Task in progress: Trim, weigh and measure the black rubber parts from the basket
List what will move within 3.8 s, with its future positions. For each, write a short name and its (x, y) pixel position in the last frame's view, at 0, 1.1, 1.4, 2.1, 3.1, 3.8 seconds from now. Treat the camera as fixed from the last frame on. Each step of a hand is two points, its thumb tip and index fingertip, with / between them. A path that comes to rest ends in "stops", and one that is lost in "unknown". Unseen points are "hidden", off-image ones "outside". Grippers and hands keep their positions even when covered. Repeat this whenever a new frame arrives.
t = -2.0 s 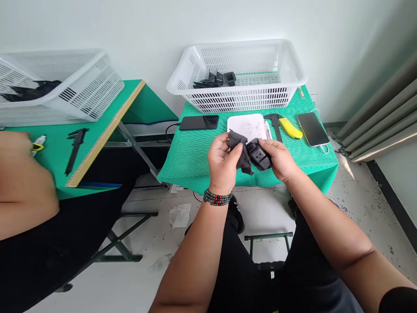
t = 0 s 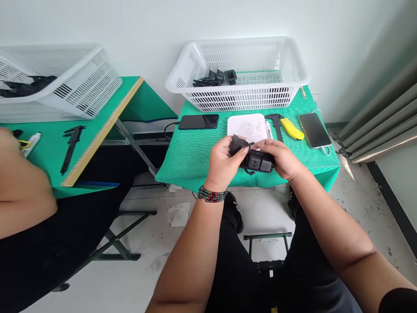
black rubber part: (260, 161) (260, 165) (265, 150) (260, 171) (258, 167) (264, 149)
dark grey wiping cloth: (238, 146) (240, 148) (236, 146) (241, 150) (245, 155) (226, 150)
left hand: (251, 147)/(245, 142) (256, 142)/(246, 148) (249, 140)/(241, 145) (257, 148)/(247, 153) (255, 148)/(251, 149) (230, 137)/(227, 144)
right hand: (255, 144)/(255, 149) (260, 129)/(252, 143) (264, 135)/(262, 132) (248, 158)/(255, 159) (250, 147)/(255, 150) (264, 133)/(264, 136)

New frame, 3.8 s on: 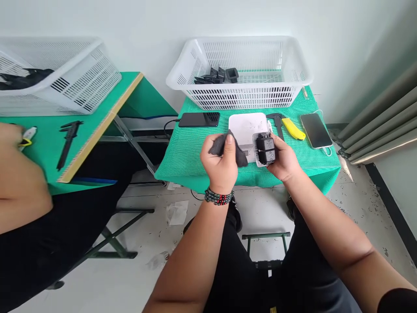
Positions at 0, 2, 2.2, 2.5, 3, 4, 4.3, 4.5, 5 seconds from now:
black rubber part: (265, 149) (254, 181) (262, 165) (274, 155) (270, 153) (263, 150) (268, 147) (272, 150) (267, 148)
dark grey wiping cloth: (227, 148) (244, 159) (226, 160) (253, 174) (247, 162) (243, 153) (236, 151) (246, 158) (253, 162)
left hand: (232, 136)/(229, 142) (252, 150)/(253, 152) (226, 148)/(226, 151) (264, 163)/(261, 162) (255, 150)/(256, 152) (246, 142)/(240, 146) (242, 144)/(235, 149) (261, 159)/(253, 157) (270, 160)/(261, 162)
right hand: (266, 132)/(266, 135) (257, 149)/(249, 169) (275, 129)/(262, 152) (283, 140)/(270, 143) unknown

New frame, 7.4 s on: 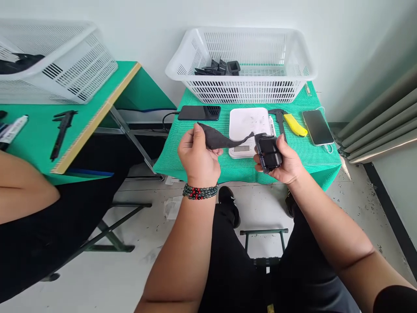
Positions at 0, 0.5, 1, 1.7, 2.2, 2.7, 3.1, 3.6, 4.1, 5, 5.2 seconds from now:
black rubber part: (268, 153) (271, 149) (269, 149) hidden hidden (253, 165) (259, 152) (275, 149) (261, 156) stops
dark grey wiping cloth: (218, 139) (203, 141) (256, 149) (263, 147) (268, 162) (243, 147) (232, 149) (267, 138) (250, 147) (255, 145) (254, 144)
left hand: (197, 119)/(205, 137) (174, 124)/(190, 142) (271, 162)/(270, 166) (293, 177)/(294, 172) (273, 160)/(259, 129) (226, 126)/(249, 132) (234, 155)/(237, 121) (268, 152)/(272, 148) (251, 150)/(252, 146) (252, 150)/(258, 146) (253, 149)/(260, 149)
right hand: (270, 127)/(260, 143) (269, 128)/(263, 137) (266, 136)/(254, 141) (259, 142)/(258, 148) (259, 137)/(255, 143) (247, 145)/(243, 156) (261, 133)/(255, 144) (272, 131)/(263, 136) (256, 136)/(251, 144) (260, 132)/(258, 146) (260, 133)/(259, 147)

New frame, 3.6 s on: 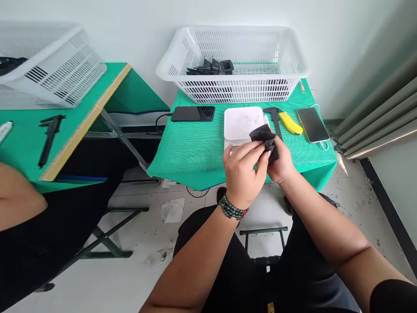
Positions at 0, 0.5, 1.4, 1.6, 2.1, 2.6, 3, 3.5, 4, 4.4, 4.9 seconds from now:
black rubber part: (270, 148) (256, 155) (258, 153) (257, 153) (263, 151) (278, 135) (289, 133) (272, 136) (263, 133) (255, 124) (249, 125)
dark grey wiping cloth: (262, 136) (245, 147) (249, 144) (249, 144) (258, 151) (264, 175) (195, 144) (205, 148) stops
white marker pen with black cap: (267, 120) (267, 120) (267, 120) (267, 120) (267, 120) (267, 120) (267, 120) (267, 120) (267, 120) (267, 120) (268, 129)
left hand: (263, 150)/(267, 147) (245, 149)/(247, 146) (247, 149)/(253, 145) (248, 149)/(255, 148) (261, 157)/(263, 161) (265, 172)/(261, 172) (192, 136)/(186, 140) (258, 153)/(248, 126) (269, 146)/(267, 120) (245, 121)/(250, 120) (236, 121)/(240, 127)
right hand: (266, 129)/(258, 135) (250, 135)/(246, 143) (254, 131)/(253, 145) (253, 131)/(254, 146) (260, 131)/(259, 142) (280, 114)/(277, 132) (289, 113)/(286, 132) (277, 119)/(271, 128) (272, 118)/(264, 125) (272, 105)/(272, 115) (270, 142)/(267, 126)

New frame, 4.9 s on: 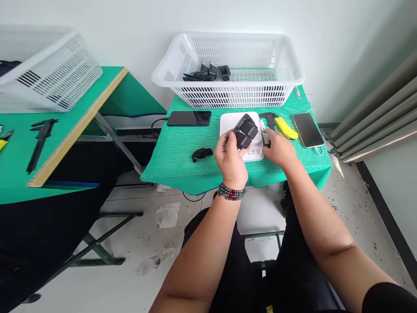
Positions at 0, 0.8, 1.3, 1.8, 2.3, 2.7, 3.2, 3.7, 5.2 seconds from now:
black rubber part: (244, 132) (227, 131) (223, 119) (223, 119) (235, 123) (241, 123) (241, 127) (237, 133) (236, 121)
white marker pen with black cap: (265, 135) (269, 145) (253, 137) (281, 125) (261, 153) (262, 156) (290, 144) (294, 142) (267, 156)
left hand: (231, 129)/(236, 134) (216, 128)/(233, 124) (215, 120)/(229, 118) (216, 124)/(220, 111) (235, 130)/(235, 124) (248, 135)/(243, 131) (222, 123)/(233, 130) (217, 125)/(230, 132) (200, 126)/(235, 120)
right hand: (267, 148)/(263, 132) (269, 130)/(269, 133) (245, 129)/(244, 132) (271, 117)/(268, 115) (251, 141)/(251, 141) (251, 143)/(251, 145) (285, 129)/(281, 139) (285, 123)/(284, 141) (253, 144)/(251, 148)

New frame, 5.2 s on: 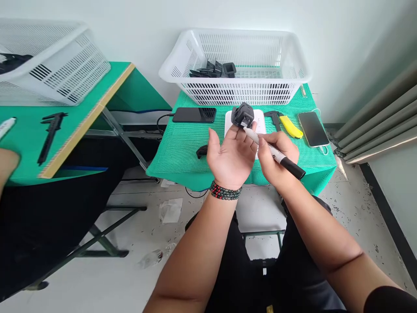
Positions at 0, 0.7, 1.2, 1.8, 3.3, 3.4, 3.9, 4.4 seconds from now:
black rubber part: (242, 116) (239, 115) (235, 117) (233, 122) hidden hidden (271, 78) hidden
white marker pen with black cap: (274, 152) (288, 144) (288, 130) (271, 137) stops
left hand: (207, 121)/(242, 116) (201, 123)/(244, 117) (203, 122)/(236, 119) (205, 128)/(238, 123) (275, 73)/(268, 74) (273, 74)/(269, 77) (276, 76)/(273, 75) (281, 68)/(280, 66)
right hand: (259, 140)/(256, 144) (273, 131)/(274, 147) (286, 133)/(278, 122) (285, 131)/(277, 125) (277, 53)/(270, 53) (277, 67)/(272, 69) (278, 75)/(276, 78) (276, 76)/(277, 80)

